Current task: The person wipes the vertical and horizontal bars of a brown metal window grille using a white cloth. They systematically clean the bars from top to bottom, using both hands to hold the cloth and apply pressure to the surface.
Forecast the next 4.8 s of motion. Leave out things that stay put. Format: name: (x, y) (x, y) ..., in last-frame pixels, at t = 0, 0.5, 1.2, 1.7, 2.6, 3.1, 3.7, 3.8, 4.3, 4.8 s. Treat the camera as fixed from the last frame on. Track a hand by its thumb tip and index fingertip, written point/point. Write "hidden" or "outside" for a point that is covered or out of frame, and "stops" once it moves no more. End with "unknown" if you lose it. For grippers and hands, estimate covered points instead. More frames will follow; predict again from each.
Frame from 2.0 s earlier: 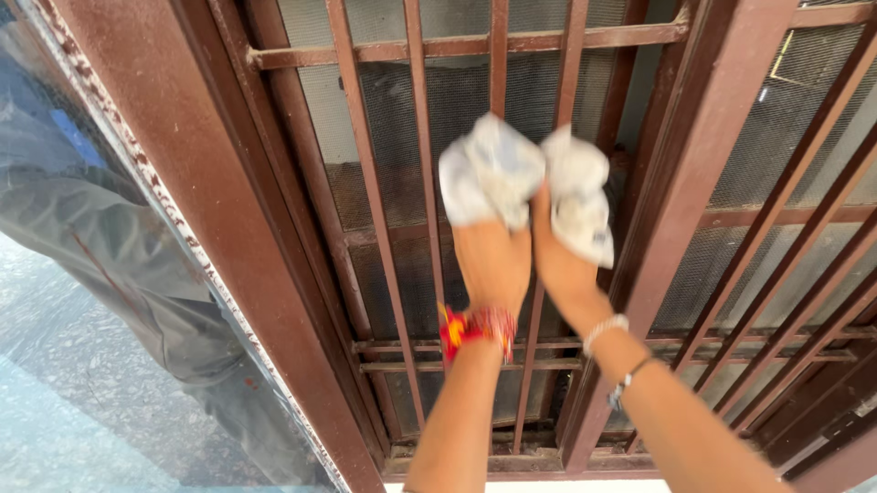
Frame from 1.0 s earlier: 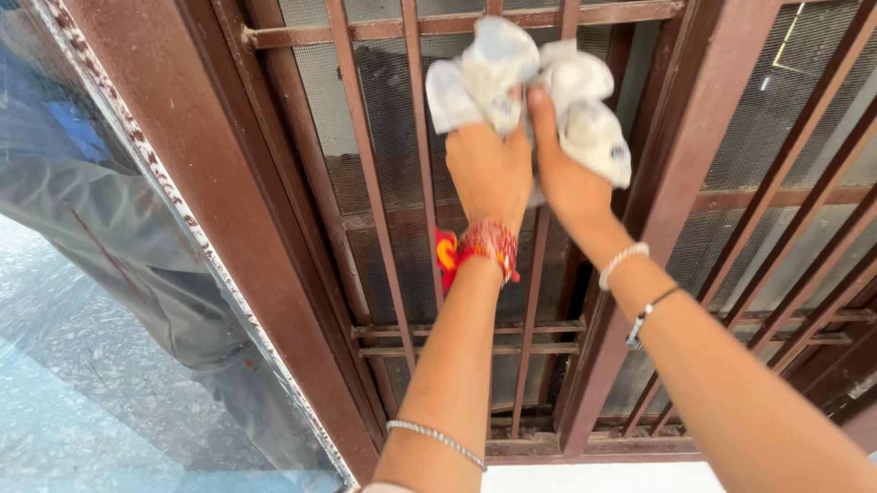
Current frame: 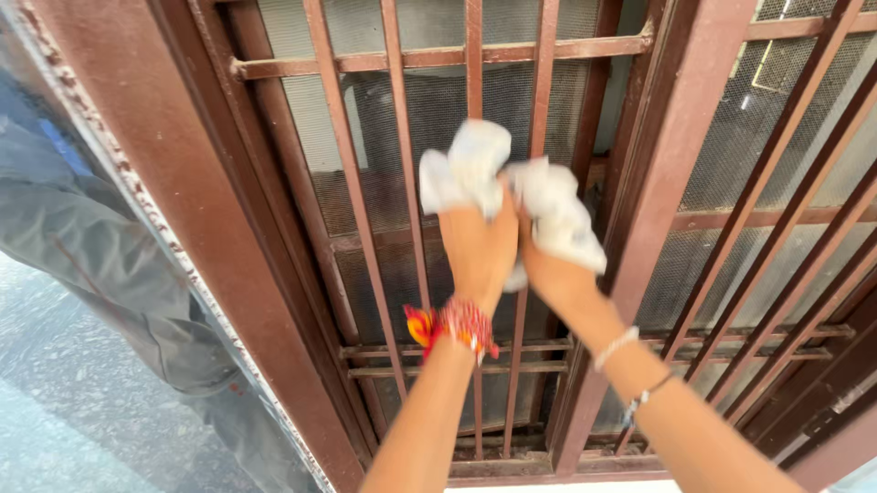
white cloth: (514, 194) (499, 285) (511, 354) (589, 219) (544, 346) (528, 244) (496, 285) (500, 232) (508, 365) (468, 230)
left hand: (504, 185)/(473, 157) (493, 290)/(477, 252) (502, 355)/(466, 314) (576, 233)/(539, 183) (534, 378)/(529, 334) (502, 257)/(501, 219) (419, 274)/(367, 236) (417, 231)/(382, 197) (447, 353)/(446, 332) (457, 260)/(412, 209)
right hand: (520, 208)/(518, 198) (503, 285)/(504, 278) (513, 363)/(508, 345) (594, 248)/(593, 230) (536, 376)/(538, 354) (501, 246)/(502, 220) (551, 298)/(554, 286) (547, 270)/(548, 260) (473, 371)/(470, 341) (455, 255)/(474, 198)

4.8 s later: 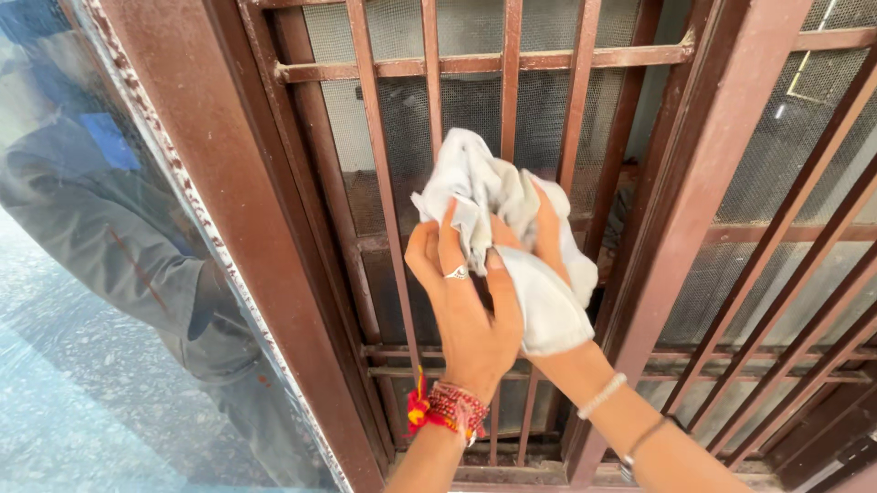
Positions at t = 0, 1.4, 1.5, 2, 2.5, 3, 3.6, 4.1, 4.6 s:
white cloth: (507, 233) (466, 269) (466, 279) (467, 140) (479, 284) (478, 273) (493, 273) (731, 127) (663, 222)
left hand: (495, 262)/(453, 209) (477, 287)/(434, 259) (462, 292)/(433, 267) (459, 182)/(414, 140) (467, 310)/(446, 281) (466, 294)/(444, 265) (475, 308)/(459, 276) (716, 184)/(696, 138) (666, 252)/(630, 227)
right hand: (491, 257)/(512, 201) (504, 298)/(491, 266) (495, 308)/(487, 283) (503, 207)/(487, 156) (503, 319)/(492, 292) (502, 306)/(495, 274) (530, 300)/(512, 268) (707, 227)/(729, 181) (693, 279)/(707, 239)

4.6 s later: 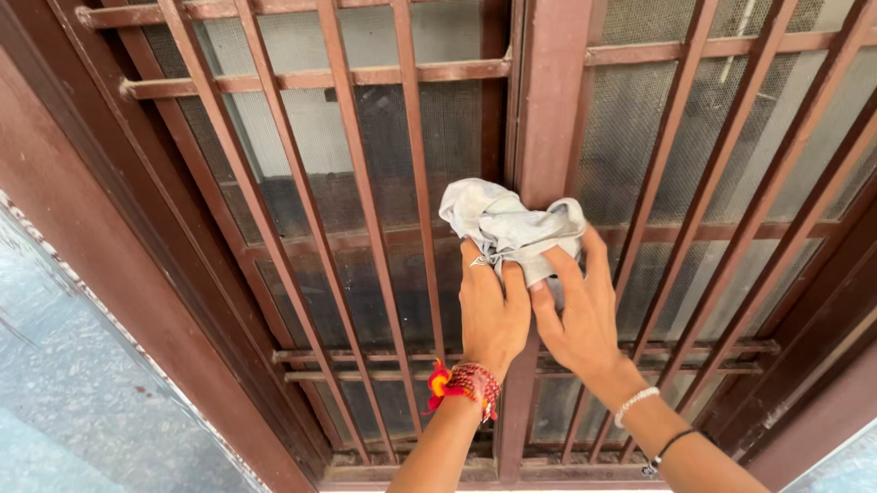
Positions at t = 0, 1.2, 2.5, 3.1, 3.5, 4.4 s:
white cloth: (511, 226) (523, 123) (624, 231) (625, 206) (612, 234) (616, 232)
left hand: (509, 253)/(488, 230) (528, 164)/(509, 164) (593, 169)/(624, 98) (582, 158)/(592, 110) (585, 160)/(598, 109) (583, 187)/(619, 118)
right hand: (539, 278)/(547, 241) (517, 222)/(572, 130) (598, 257)/(582, 221) (604, 244)/(587, 218) (587, 269)/(577, 222) (612, 251)/(591, 214)

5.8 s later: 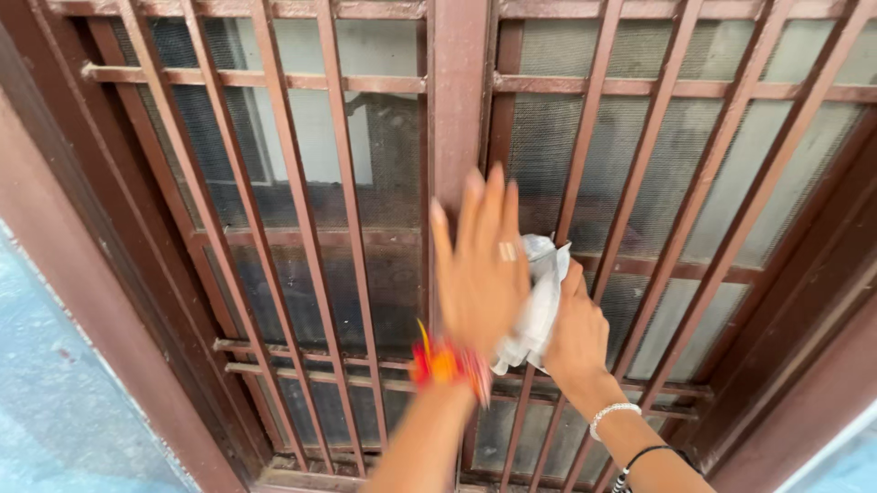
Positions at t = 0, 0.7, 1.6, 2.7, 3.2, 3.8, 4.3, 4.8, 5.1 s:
white cloth: (534, 299) (566, 161) (629, 173) (577, 284) (566, 332) (569, 290) (567, 335) (555, 344) (555, 382)
left hand: (514, 244)/(507, 188) (611, 169)/(553, 121) (666, 213)/(676, 148) (614, 300)/(626, 270) (587, 356)/(606, 316) (605, 308)/(618, 270) (593, 359)/(621, 308) (580, 356)/(600, 315) (576, 389)/(595, 347)
right hand: (538, 301)/(564, 262) (698, 202)/(700, 176) (657, 194)/(731, 135) (695, 182)/(735, 127) (693, 180)/(728, 127) (698, 178)/(734, 125) (704, 171)/(733, 118) (700, 172)/(730, 124) (696, 179)/(729, 125)

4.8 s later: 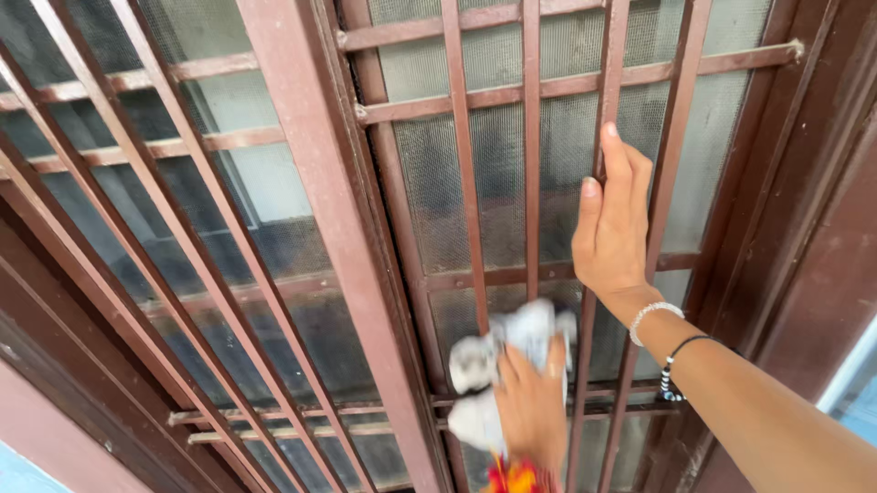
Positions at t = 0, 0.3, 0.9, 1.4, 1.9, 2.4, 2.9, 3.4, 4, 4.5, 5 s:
white cloth: (510, 367) (517, 407) (449, 274) (465, 377) (454, 257) (459, 402) (454, 361) (450, 321) (467, 378) (462, 360) (501, 209)
left hand: (538, 375)/(551, 330) (540, 411)/(552, 363) (500, 274)/(440, 233) (500, 344)/(453, 329) (468, 255)/(433, 221) (469, 425)/(466, 369) (464, 380)/(464, 337) (450, 350)/(449, 294) (492, 405)/(511, 382) (482, 372)/(511, 330) (549, 169)/(504, 120)
right hand: (594, 180)/(611, 128) (593, 187)/(611, 129) (595, 185)/(614, 131) (591, 186)/(607, 137) (593, 185)/(611, 136) (596, 187)/(614, 138) (591, 188)/(608, 140) (593, 187)/(608, 140) (592, 193)/(610, 148) (600, 205)/(609, 139) (570, 231)/(560, 153)

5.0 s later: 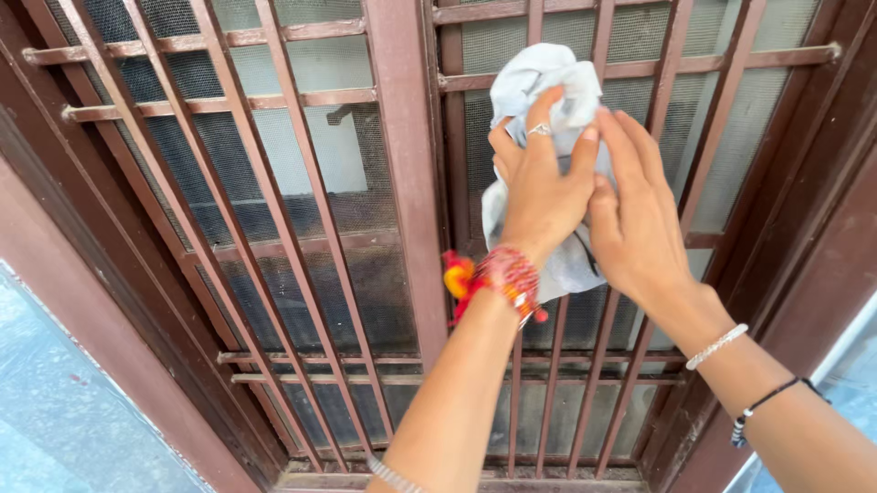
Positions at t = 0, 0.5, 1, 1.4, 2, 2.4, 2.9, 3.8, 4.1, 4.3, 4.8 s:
white cloth: (548, 164) (557, 229) (551, 288) (609, 148) (573, 229) (557, 283) (558, 307) (554, 282) (546, 331) (551, 335) (476, 200)
left hand: (595, 130)/(556, 87) (508, 161)/(492, 122) (534, 179)/(509, 172) (533, 187)/(513, 191) (527, 281)/(504, 255) (512, 393)/(494, 344) (513, 409)/(489, 351) (505, 414)/(491, 345) (498, 384)/(492, 342) (539, 405)/(527, 382) (377, 215)/(345, 187)
right hand: (608, 185)/(607, 115) (547, 188)/(530, 134) (543, 269)/(535, 230) (633, 115)/(661, 39) (557, 221)/(591, 177) (550, 253)/(583, 205) (550, 289)/(550, 255) (553, 258)/(553, 223) (546, 306)/(547, 278) (542, 317)/(547, 287) (549, 164)/(565, 117)

